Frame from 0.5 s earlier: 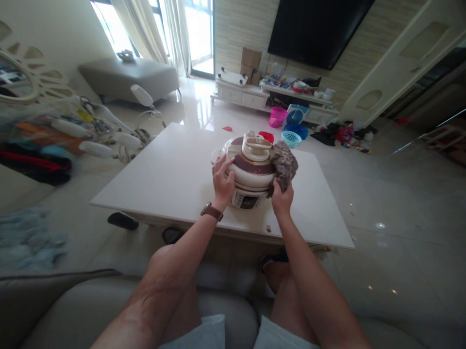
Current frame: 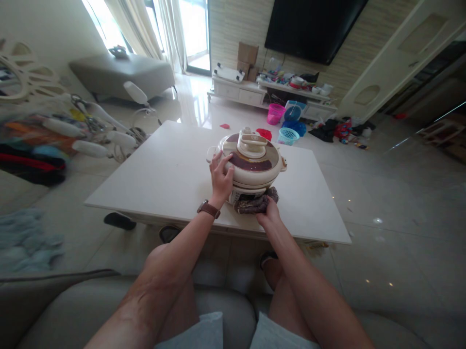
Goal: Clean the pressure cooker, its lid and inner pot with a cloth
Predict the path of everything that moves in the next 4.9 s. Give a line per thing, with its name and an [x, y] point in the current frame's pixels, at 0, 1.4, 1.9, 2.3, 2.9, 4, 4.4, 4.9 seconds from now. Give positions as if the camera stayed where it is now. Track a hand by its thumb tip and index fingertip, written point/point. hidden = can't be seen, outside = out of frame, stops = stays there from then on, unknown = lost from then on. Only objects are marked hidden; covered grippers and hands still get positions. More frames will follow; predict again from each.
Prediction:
folded brown patterned cloth: [258, 203] [272, 190] [260, 199] [260, 200] [278, 188] [264, 197] stops
right hand: [265, 193]/[262, 193] [279, 188]/[278, 184] [266, 194]/[264, 191] [265, 193]/[262, 190] [286, 186]/[284, 181] [271, 191]/[270, 189] [266, 193]/[265, 190] [266, 194]/[265, 191]

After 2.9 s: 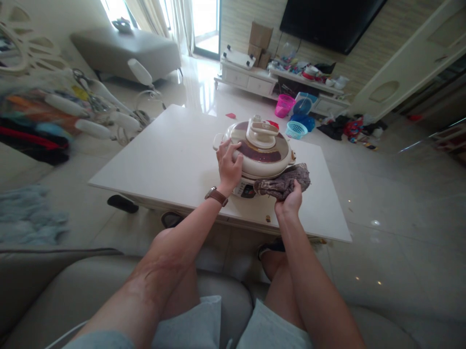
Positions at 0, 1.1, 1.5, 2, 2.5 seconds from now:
folded brown patterned cloth: [285, 181] [269, 190] [266, 192] stops
right hand: [293, 180]/[291, 175] [277, 184]/[276, 182] [271, 186]/[270, 183] stops

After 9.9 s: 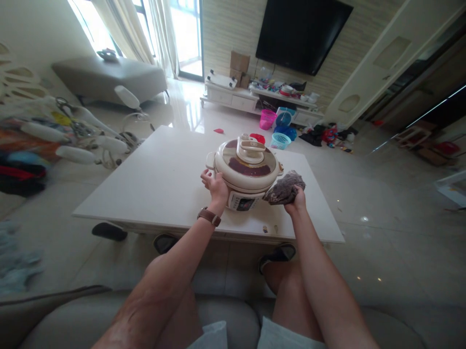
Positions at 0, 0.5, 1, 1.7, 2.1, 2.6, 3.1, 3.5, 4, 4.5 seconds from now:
folded brown patterned cloth: [285, 189] [281, 204] [292, 205] [292, 205] [292, 205] [292, 205] [287, 204] [283, 204] [249, 205] [210, 149]
left hand: [219, 174]/[209, 170] [222, 177]/[214, 173] [238, 187]/[222, 179] [224, 187]/[213, 183] [223, 175]/[216, 172] unknown
right hand: [293, 185]/[288, 181] [295, 190]/[296, 187] [283, 176]/[282, 171] [278, 176]/[274, 178] [270, 183]/[268, 186] [274, 186]/[268, 197] unknown

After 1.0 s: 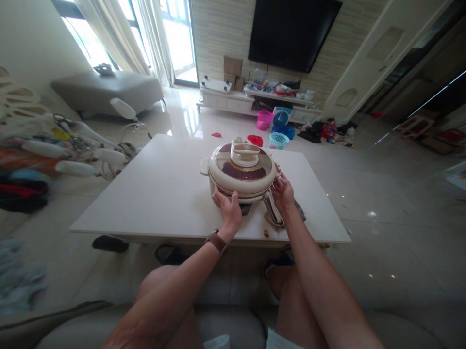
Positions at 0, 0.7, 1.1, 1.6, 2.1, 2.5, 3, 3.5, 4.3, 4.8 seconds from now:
folded brown patterned cloth: [276, 210] [276, 210] [276, 210] [276, 210] [280, 208] [282, 206] [245, 210] [199, 157] [215, 176] [223, 185]
left hand: [234, 193]/[217, 185] [221, 193]/[209, 190] [219, 181]/[212, 178] unknown
right hand: [280, 178]/[279, 173] [275, 178]/[272, 181] [267, 186]/[265, 189] [272, 189]/[267, 200] unknown

